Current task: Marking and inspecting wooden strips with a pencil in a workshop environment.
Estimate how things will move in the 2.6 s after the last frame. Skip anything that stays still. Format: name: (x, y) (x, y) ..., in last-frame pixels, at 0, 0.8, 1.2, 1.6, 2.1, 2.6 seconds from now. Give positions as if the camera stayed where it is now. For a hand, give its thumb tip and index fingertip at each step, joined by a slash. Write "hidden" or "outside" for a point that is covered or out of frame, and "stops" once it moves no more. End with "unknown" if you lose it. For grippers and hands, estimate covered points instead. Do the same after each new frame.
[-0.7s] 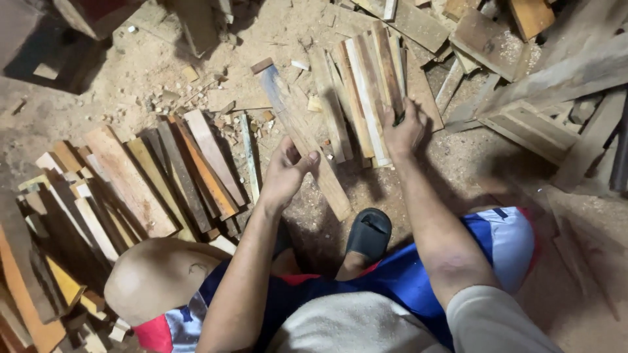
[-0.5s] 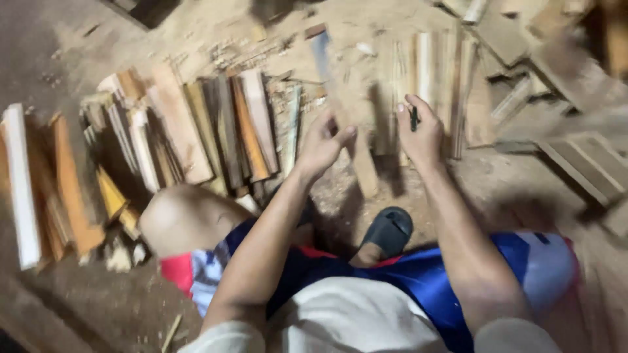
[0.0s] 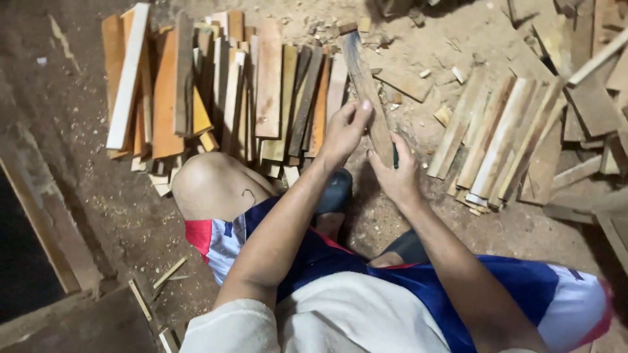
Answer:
gray-stained wooden strip with end block: (369, 96) (338, 104) (354, 80) (398, 61) (352, 105) (340, 114)
dark green pencil: (394, 156) (369, 151) (378, 142) (411, 139) (399, 156) (390, 163)
wide pale pinkish wooden plank: (269, 78) (281, 74) (306, 82) (311, 91) (333, 121) (329, 125)
left hand: (370, 104)/(371, 116) (307, 119)/(286, 122) (344, 125)/(337, 130) (326, 104)/(322, 94) (367, 137)/(360, 115) (379, 149)/(375, 123)
right hand: (369, 155)/(387, 133) (342, 152)/(358, 131) (352, 138)/(369, 116) (376, 136)/(401, 109) (375, 158)/(388, 131) (370, 167)/(380, 144)

